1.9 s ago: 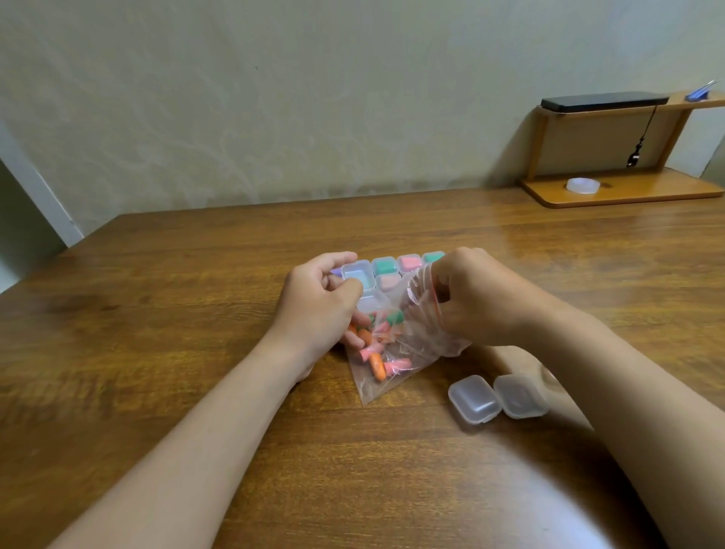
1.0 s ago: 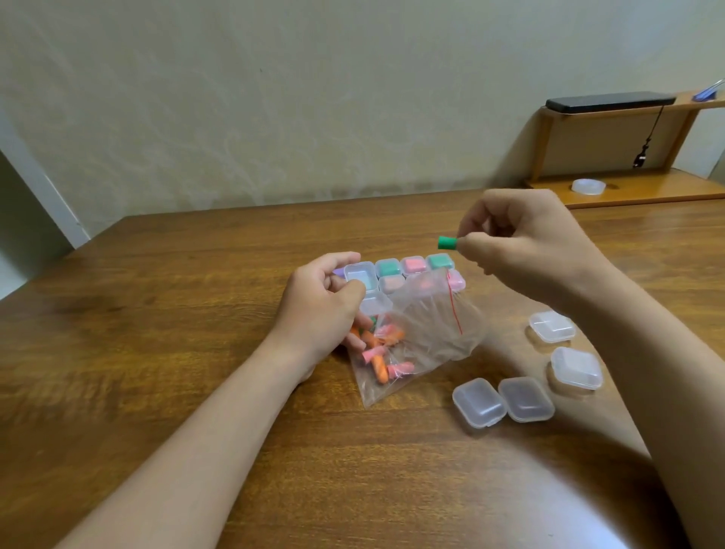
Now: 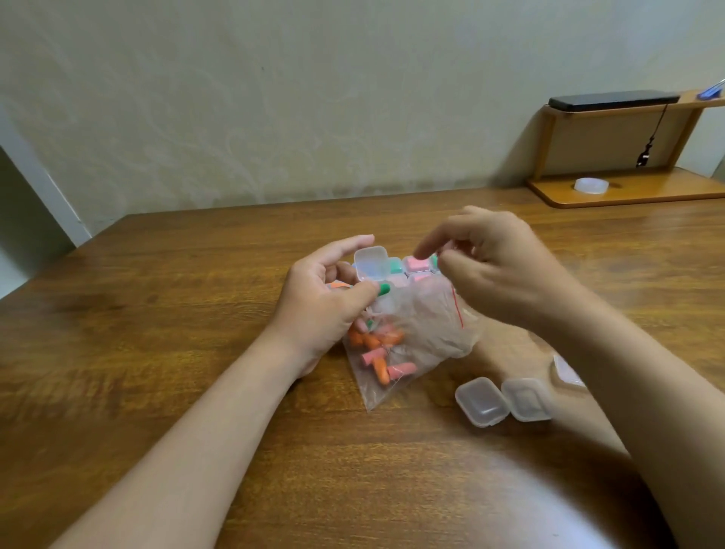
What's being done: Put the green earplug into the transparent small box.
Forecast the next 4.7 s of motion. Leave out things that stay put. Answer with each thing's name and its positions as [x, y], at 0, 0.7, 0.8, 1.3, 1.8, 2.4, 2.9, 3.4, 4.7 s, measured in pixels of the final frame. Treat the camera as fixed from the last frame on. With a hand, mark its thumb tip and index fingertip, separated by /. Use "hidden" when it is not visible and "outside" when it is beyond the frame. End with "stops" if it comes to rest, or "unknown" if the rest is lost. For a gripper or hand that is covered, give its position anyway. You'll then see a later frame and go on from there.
clear zip bag of earplugs: [410, 337] [388, 343] [390, 345] [396, 350] [399, 352] [394, 355] [395, 356] [397, 353] [400, 338]
small transparent hinged box: [375, 280] [358, 283] [358, 284] [363, 291] [369, 291] [368, 284] [362, 283] [367, 288] [362, 282]
green foam earplug: [383, 289] [364, 287] [363, 287] [370, 294] [376, 296] [375, 289] [369, 285] [378, 295] [373, 283]
left hand: [375, 286]/[374, 236] [346, 283]/[350, 243] [346, 284]/[350, 244] [355, 288]/[359, 249] [364, 288]/[364, 248] [361, 285]/[359, 243] [352, 282]/[355, 243] [361, 294]/[364, 251] [357, 284]/[356, 245]
right hand: [439, 247]/[416, 257] [409, 303]/[432, 332] [423, 315]/[418, 329] [412, 318]/[453, 341] [415, 321]/[436, 342] [393, 323]/[419, 335] [399, 326]/[397, 338] [395, 320]/[399, 336] [396, 323]/[410, 326]

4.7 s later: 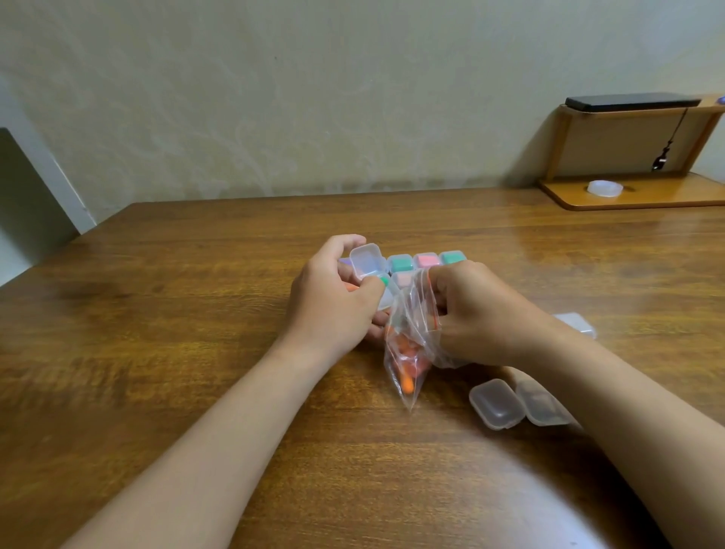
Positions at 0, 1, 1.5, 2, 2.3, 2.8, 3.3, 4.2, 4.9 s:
clear zip bag of earplugs: [412, 336] [421, 329] [424, 322] [417, 335] [428, 338] [413, 357] stops
small transparent hinged box: [374, 278] [372, 277] [369, 279] [375, 274] [386, 280] [385, 266] [389, 266] [399, 257] [406, 264]
green foam earplug: [385, 280] [383, 279] [380, 283] [390, 287] [396, 290] [389, 267] [396, 267] [399, 258] hidden
green foam earplug: hidden [407, 320] [436, 282] [420, 256] [436, 230] [406, 272] [401, 278] [407, 259] hidden
left hand: [369, 280]/[369, 240] [368, 279]/[368, 238] [361, 282]/[365, 244] [371, 276]/[374, 242] [386, 281]/[388, 250] [379, 266]/[373, 244] [391, 267]/[380, 246] [401, 272]/[397, 234] [394, 271]/[400, 250]
right hand: [408, 321]/[423, 324] [424, 323]/[421, 319] [447, 273]/[439, 274] [424, 253]/[426, 251] [441, 229]/[443, 231] [410, 263]/[410, 271] [403, 266]/[413, 266] [423, 258]/[410, 221] [411, 272]/[405, 255]

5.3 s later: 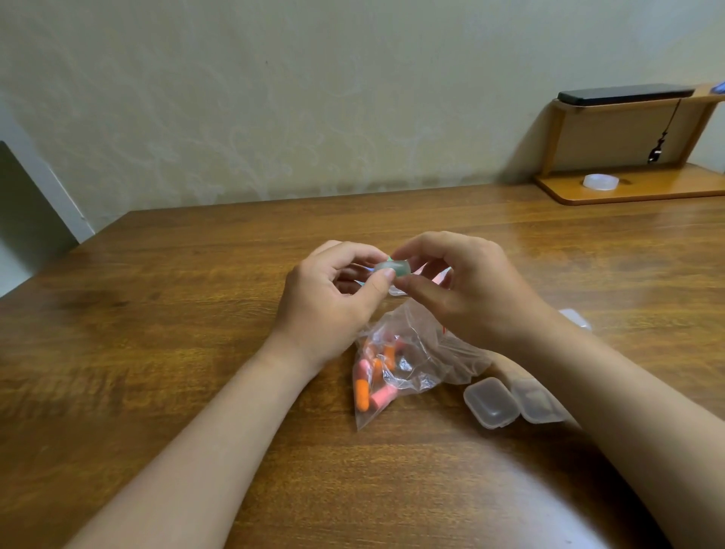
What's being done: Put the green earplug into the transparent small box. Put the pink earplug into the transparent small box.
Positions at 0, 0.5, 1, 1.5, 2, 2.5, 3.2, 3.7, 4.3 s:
small transparent hinged box: [393, 269] [357, 294] [351, 308] [346, 307] [345, 307] [351, 308] [361, 309] [361, 309] hidden
small transparent hinged box: [575, 319] [575, 319] [575, 319] [575, 319] [575, 319] [575, 319] [583, 322] [588, 302] [462, 253]
left hand: [385, 273]/[386, 258] [353, 299]/[354, 287] [346, 318]/[354, 305] [346, 315]/[350, 306] [349, 313]/[352, 306] [450, 284]/[444, 282] [570, 328]/[565, 298] [565, 308]/[568, 300] [446, 262]/[451, 239]
right hand: [396, 277]/[391, 257] [407, 282]/[389, 265] [408, 282]/[391, 268] [408, 282]/[389, 269] [410, 281]/[391, 269] [484, 219]/[459, 225] [573, 196]/[577, 216] [569, 196]/[583, 213] [459, 253]/[448, 234]

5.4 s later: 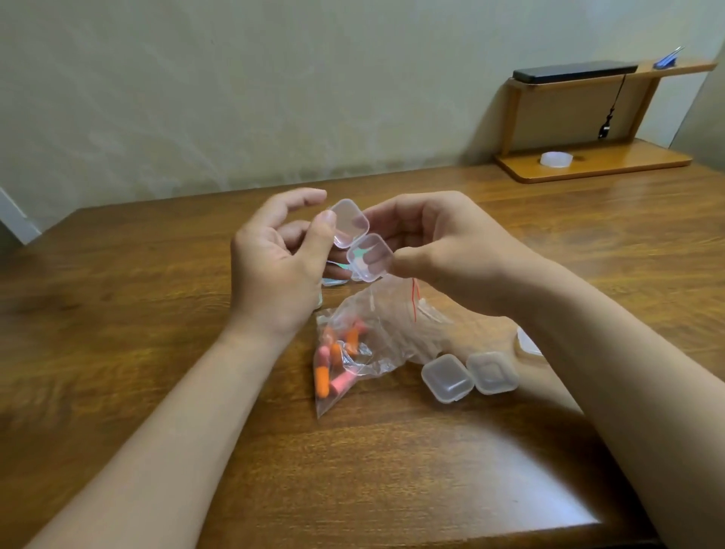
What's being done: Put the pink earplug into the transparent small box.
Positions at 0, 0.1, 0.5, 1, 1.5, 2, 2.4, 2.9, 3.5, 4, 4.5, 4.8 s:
clear zip bag of earplugs: [374, 337] [374, 337] [374, 337] [371, 340] [375, 343] [369, 347] [374, 342] [386, 334] [381, 337] [381, 337] [379, 335] [369, 318]
small transparent hinged box: [359, 241] [358, 238] [336, 262] [345, 282] [351, 282] [349, 280] [349, 277] [349, 272] [358, 246] [352, 249] [342, 269] [337, 267]
pink foam earplug: hidden hidden hidden hidden hidden hidden hidden [396, 263] [367, 257] [369, 257] [350, 272] [348, 274]
left hand: [325, 214]/[329, 198] [329, 213]/[329, 200] [319, 255]/[319, 230] [327, 272]/[334, 252] [327, 272]/[339, 246] [328, 272]/[343, 248] [324, 271]/[341, 247] [331, 257]/[341, 236] [351, 242]/[357, 237] [365, 258]/[354, 241] [339, 269]/[339, 256] [342, 270]/[340, 257]
right hand: [384, 270]/[356, 231] [383, 269]/[360, 228] [412, 257]/[414, 254] [382, 315]/[369, 314] [387, 309]/[375, 317] [379, 311]/[381, 323] [390, 293]/[392, 304] [398, 259]/[410, 264] [376, 256]/[381, 262] [384, 253]/[386, 258] [417, 304]/[411, 296] [398, 272]/[416, 304]

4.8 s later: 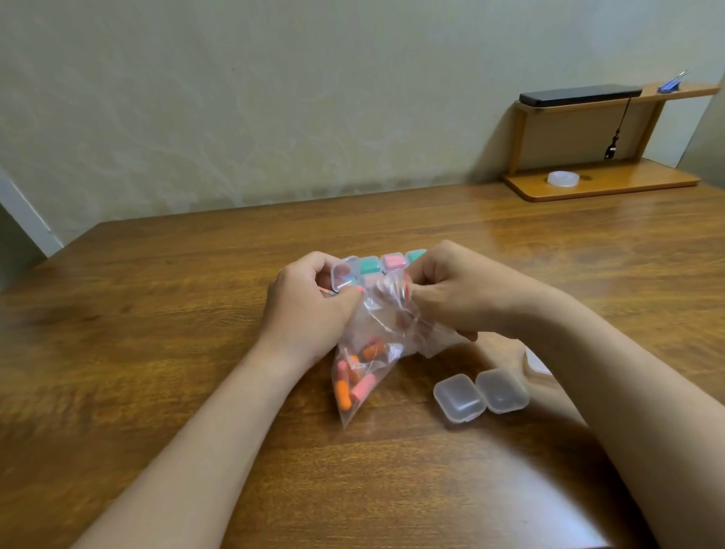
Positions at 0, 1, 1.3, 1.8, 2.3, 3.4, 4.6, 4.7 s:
clear zip bag of earplugs: [379, 334] [378, 351] [379, 351] [380, 355] [379, 355] [383, 347] [387, 352] [387, 352]
small transparent hinged box: [349, 284] [352, 290] [351, 290] [352, 287] [350, 286] [352, 287] [366, 273] [369, 273]
pink foam earplug: [359, 290] hidden hidden [363, 290] [360, 290] [362, 289] [371, 275] [373, 275]
left hand: [353, 286]/[351, 274] [349, 291]/[352, 285] [349, 292]/[350, 280] [355, 287]/[354, 279] [351, 287]/[350, 278] [352, 287]/[353, 277] [366, 272]/[365, 257] [366, 274]/[370, 258]
right hand: [408, 289]/[425, 321] [390, 320]/[396, 328] [389, 324]/[399, 329] [389, 329]/[395, 332] [386, 327]/[410, 338] [399, 308]/[411, 324] [380, 279]/[383, 275] [379, 284]/[382, 278]

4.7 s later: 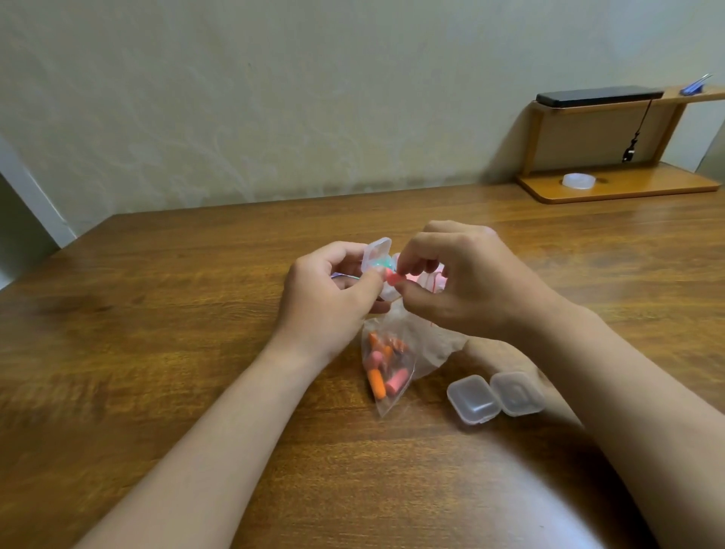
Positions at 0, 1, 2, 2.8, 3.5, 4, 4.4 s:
clear zip bag of earplugs: [403, 349] [403, 349] [403, 349] [403, 349] [409, 369] [408, 371] [414, 370]
small transparent hinged box: [383, 271] [381, 262] [392, 263] [368, 268] [361, 308] stops
left hand: [380, 272]/[384, 255] [372, 261]/[381, 246] [389, 271]/[391, 250] [374, 266]/[363, 260] [361, 313]/[367, 305] [364, 311]/[366, 301] [383, 294]/[384, 293]
right hand: [394, 281]/[397, 276] [397, 284]/[386, 208] [396, 264]/[389, 248] [390, 295]/[379, 266] [414, 316]/[389, 319] [410, 317]/[389, 320] [419, 306]/[397, 320]

